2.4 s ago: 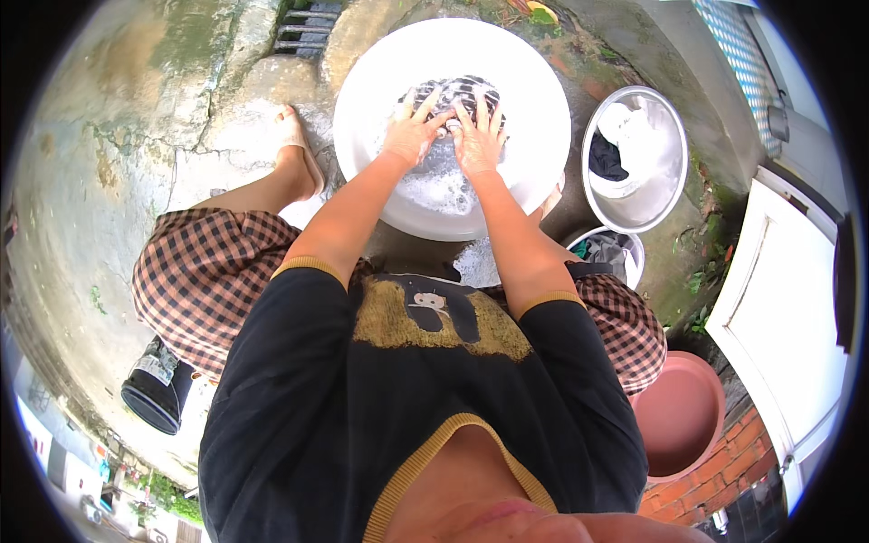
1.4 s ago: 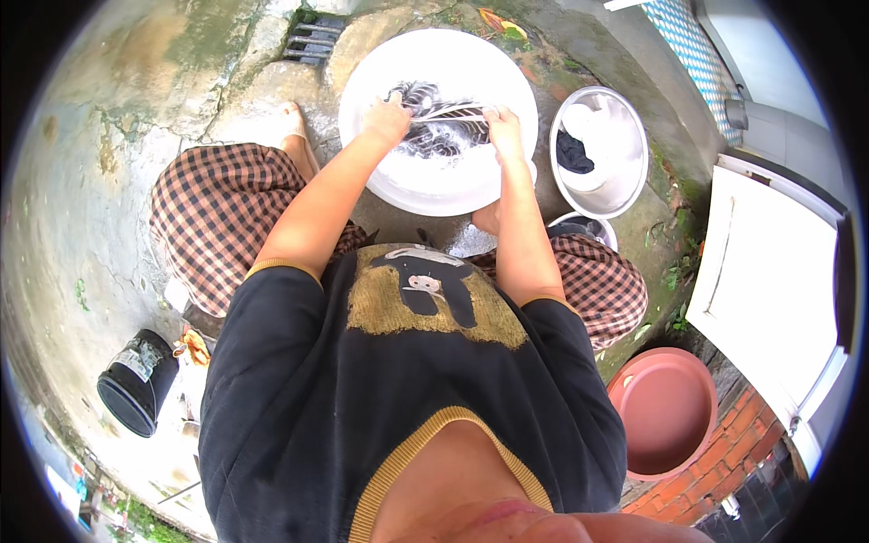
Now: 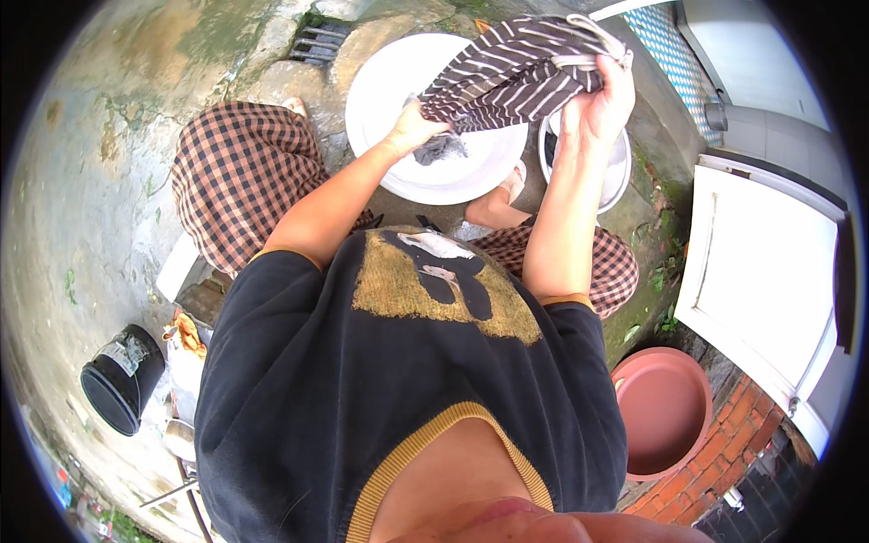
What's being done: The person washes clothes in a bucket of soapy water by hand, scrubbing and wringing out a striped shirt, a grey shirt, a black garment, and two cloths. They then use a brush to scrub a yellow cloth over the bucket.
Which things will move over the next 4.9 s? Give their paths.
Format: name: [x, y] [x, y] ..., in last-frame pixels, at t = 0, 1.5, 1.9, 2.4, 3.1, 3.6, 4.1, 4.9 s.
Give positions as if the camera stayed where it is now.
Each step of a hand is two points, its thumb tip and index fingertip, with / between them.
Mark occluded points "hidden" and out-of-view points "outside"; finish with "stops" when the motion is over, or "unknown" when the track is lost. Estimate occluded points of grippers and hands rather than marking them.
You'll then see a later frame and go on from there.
dark shirt with white stripes: [516, 75] [423, 148] [432, 120] [434, 108] [439, 84] [451, 99] [476, 119] [457, 147]
left hand: [450, 125]/[445, 97] [405, 169]/[412, 157] [416, 117]/[428, 146] [446, 95]/[462, 102] [461, 95]/[437, 77] [462, 89]/[453, 78] [462, 94]/[484, 98] [484, 122]/[468, 108]
right hand: [602, 59]/[602, 40] [442, 154]/[445, 154] [445, 136]/[444, 109] [439, 143]/[441, 93] [495, 111]/[480, 112] [498, 112]/[472, 113] [487, 94]/[469, 86] [452, 94]/[463, 74]

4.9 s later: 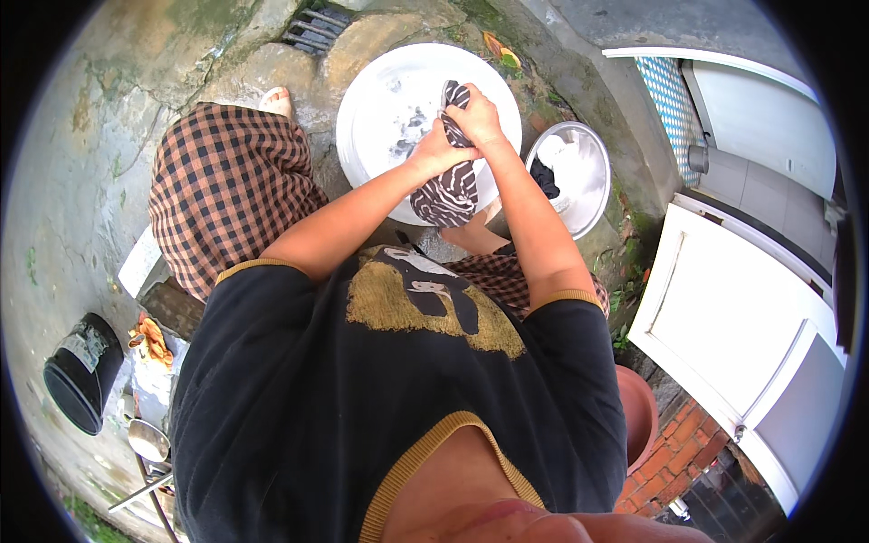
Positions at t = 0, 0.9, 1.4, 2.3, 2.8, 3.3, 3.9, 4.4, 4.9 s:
dark shirt with white stripes: [448, 174] [476, 158] [440, 187] [562, 202] stops
dark grey garment: hidden hidden hidden [547, 305] [542, 287] [634, 310] [496, 152] [434, 142] [397, 169]
left hand: [478, 149]/[462, 128] [504, 131]/[509, 131] [471, 161]/[448, 141] [417, 152]/[421, 138] [392, 157]/[395, 148] [415, 156]/[418, 146] [423, 94]/[434, 93] [402, 173]/[421, 137] [367, 165]/[376, 155]
right hand: [448, 111]/[462, 89] [522, 79]/[517, 72] [449, 115]/[457, 99] [612, 217]/[628, 215] [508, 295]/[532, 293] [637, 331]/[649, 322] [539, 159]/[544, 136] [418, 174]/[435, 136] [400, 182]/[404, 170]

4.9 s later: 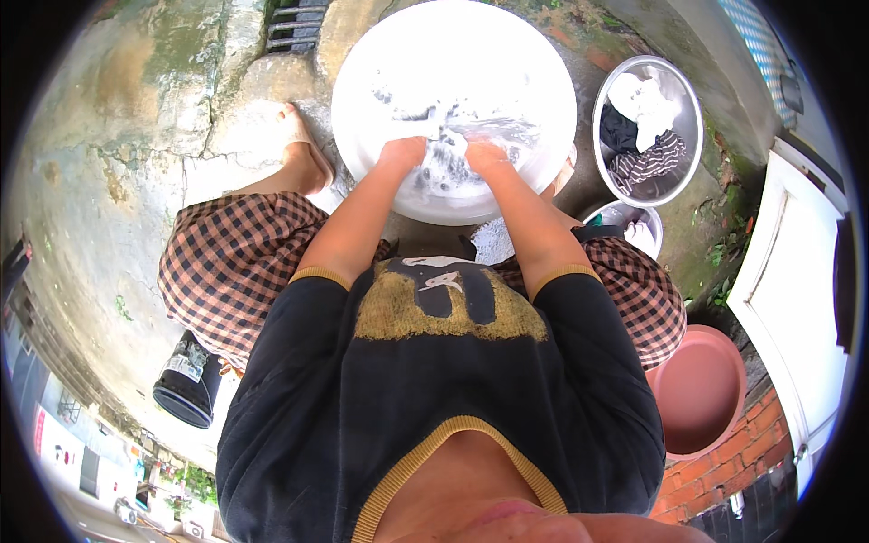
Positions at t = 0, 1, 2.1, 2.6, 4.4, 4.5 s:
dark grey garment: [448, 147] [457, 103] [444, 102] [430, 94] [450, 93] [452, 95]
left hand: [416, 145]/[426, 130] [420, 41]/[420, 31] [431, 126]/[446, 108] [445, 79]/[452, 88] [450, 77]/[470, 86] [451, 84]/[471, 90]
right hand: [458, 155]/[463, 138] [483, 129]/[489, 119] [481, 121]/[496, 106] [458, 110]/[462, 93] [407, 147]/[416, 136] [393, 154]/[409, 144]

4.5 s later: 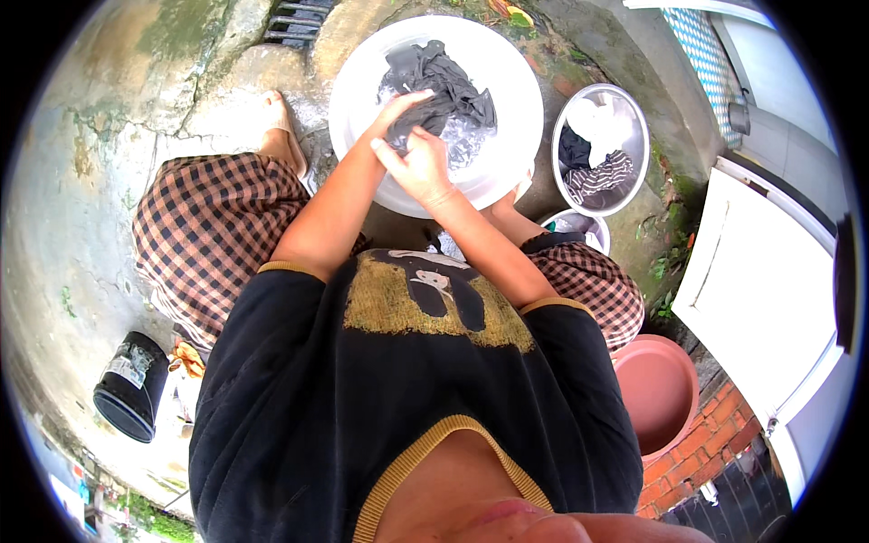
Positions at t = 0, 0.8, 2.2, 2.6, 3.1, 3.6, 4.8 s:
dark grey garment: [437, 95] [425, 96] [404, 103] [423, 123] [449, 102] [439, 89] [402, 89]
left hand: [427, 93]/[443, 101] [413, 119]/[416, 104] [412, 95]/[433, 101] [449, 110]/[450, 111] [427, 91]/[417, 82] [403, 102]/[398, 87] [423, 97]/[432, 92]
right hand: [372, 147]/[386, 141] [454, 108]/[465, 101] [403, 120]/[413, 120] [460, 124]/[466, 117] [521, 90]/[521, 85] [494, 103]/[505, 82] [417, 115]/[423, 117]

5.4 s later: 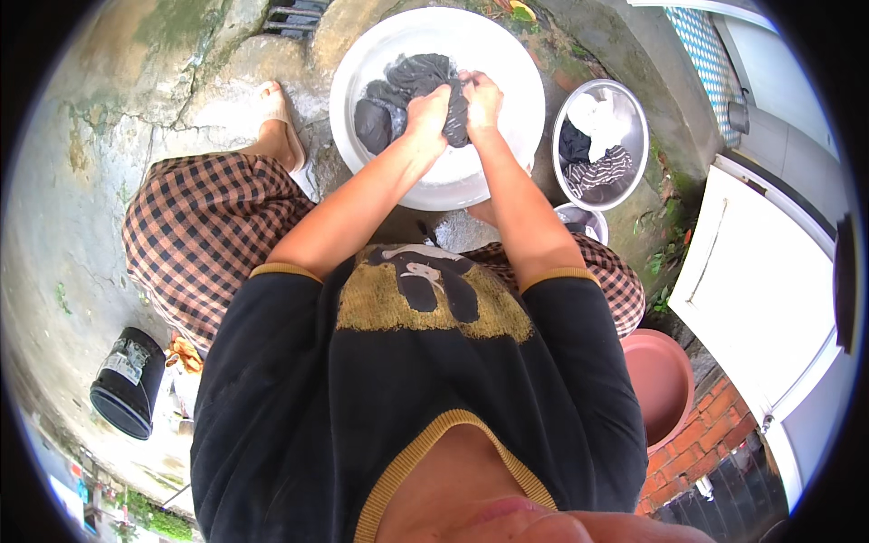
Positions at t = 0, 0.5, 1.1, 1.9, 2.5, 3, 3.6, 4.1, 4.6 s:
dark grey garment: [413, 98] [410, 96] [421, 117] [419, 124] [449, 101] [424, 99] [414, 148] [428, 107] [450, 112]
left hand: [440, 86]/[450, 86] [468, 89]/[471, 97] [413, 150]/[411, 118] [368, 72]/[395, 82] [399, 82]/[393, 66] [400, 105]/[402, 68] [391, 138]/[396, 132] [389, 98]/[388, 63] [387, 88]/[368, 57]
right hand: [458, 76]/[459, 81] [474, 96]/[465, 94] [430, 122]/[437, 91] [362, 130]/[368, 117] [532, 98]/[527, 93] [443, 115]/[472, 83] [428, 156]/[430, 139] [484, 112]/[488, 106] [519, 144]/[523, 110]

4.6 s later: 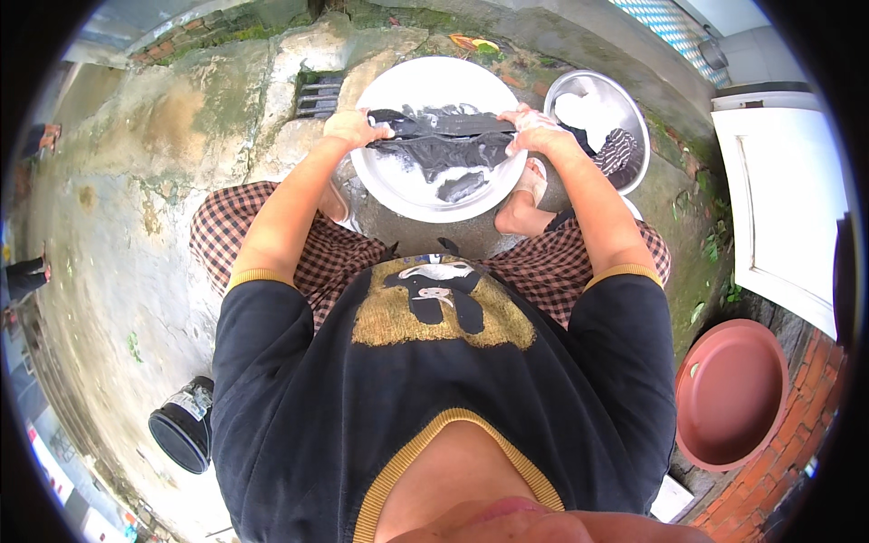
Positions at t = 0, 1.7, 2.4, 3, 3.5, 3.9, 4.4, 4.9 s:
dark grey garment: [441, 140] [486, 76] [436, 147] [434, 175] [429, 112] [412, 80] [435, 144] [432, 147]
left hand: [386, 133]/[368, 114] outside [420, 181]/[419, 156] [407, 178]/[410, 176] [429, 120]/[417, 86] [404, 66]/[400, 54] [417, 176]/[421, 174] [402, 115]/[439, 120]

